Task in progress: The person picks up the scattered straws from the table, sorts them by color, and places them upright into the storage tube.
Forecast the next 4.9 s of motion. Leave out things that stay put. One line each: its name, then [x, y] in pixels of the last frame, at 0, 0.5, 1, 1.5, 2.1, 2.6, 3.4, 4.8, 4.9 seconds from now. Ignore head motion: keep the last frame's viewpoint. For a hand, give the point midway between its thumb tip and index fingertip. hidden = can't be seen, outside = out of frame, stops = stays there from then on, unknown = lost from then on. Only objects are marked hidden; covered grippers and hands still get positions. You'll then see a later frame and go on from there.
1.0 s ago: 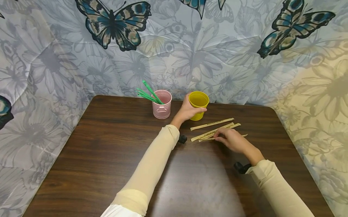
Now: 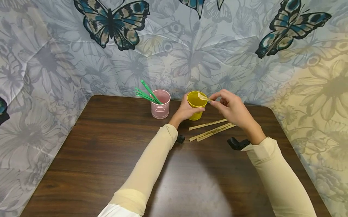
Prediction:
brown paper-wrapped straw: [214, 103] [205, 89] [196, 93] [194, 99] [188, 99] stops
right hand: [216, 102] [207, 85] [198, 92] [198, 99] [203, 108] [208, 125] [213, 134] [216, 138] [216, 137]

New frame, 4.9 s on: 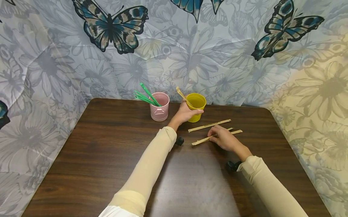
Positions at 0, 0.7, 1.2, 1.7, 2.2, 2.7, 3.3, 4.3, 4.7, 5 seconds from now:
brown paper-wrapped straw: [213, 136] [217, 120] [209, 95] [197, 92] [192, 98] [192, 99] [187, 100] stops
right hand: [214, 138] [218, 119] [213, 95] [201, 90] [196, 98] [196, 99] [200, 108] [214, 137] [215, 139] [215, 141]

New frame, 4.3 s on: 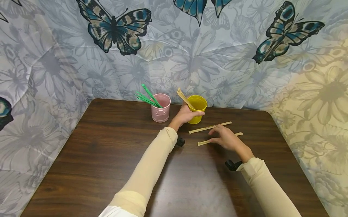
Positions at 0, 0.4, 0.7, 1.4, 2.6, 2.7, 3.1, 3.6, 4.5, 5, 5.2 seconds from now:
brown paper-wrapped straw: [220, 139] [220, 139] [220, 139] [220, 140] [212, 102] [210, 98] [200, 95] [194, 102] [190, 105] stops
right hand: [214, 138] [215, 140] [216, 143] [215, 139] [214, 101] [212, 97] [204, 91] [197, 99] [203, 106] [210, 122] [209, 127]

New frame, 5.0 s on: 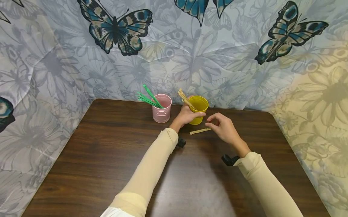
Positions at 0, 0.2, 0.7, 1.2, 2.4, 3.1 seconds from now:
brown paper-wrapped straw: [211, 128] [211, 128] [211, 128] [212, 129] [224, 128] [222, 105]
right hand: [211, 123] [210, 128] [208, 129] [206, 132] [220, 125] [224, 105]

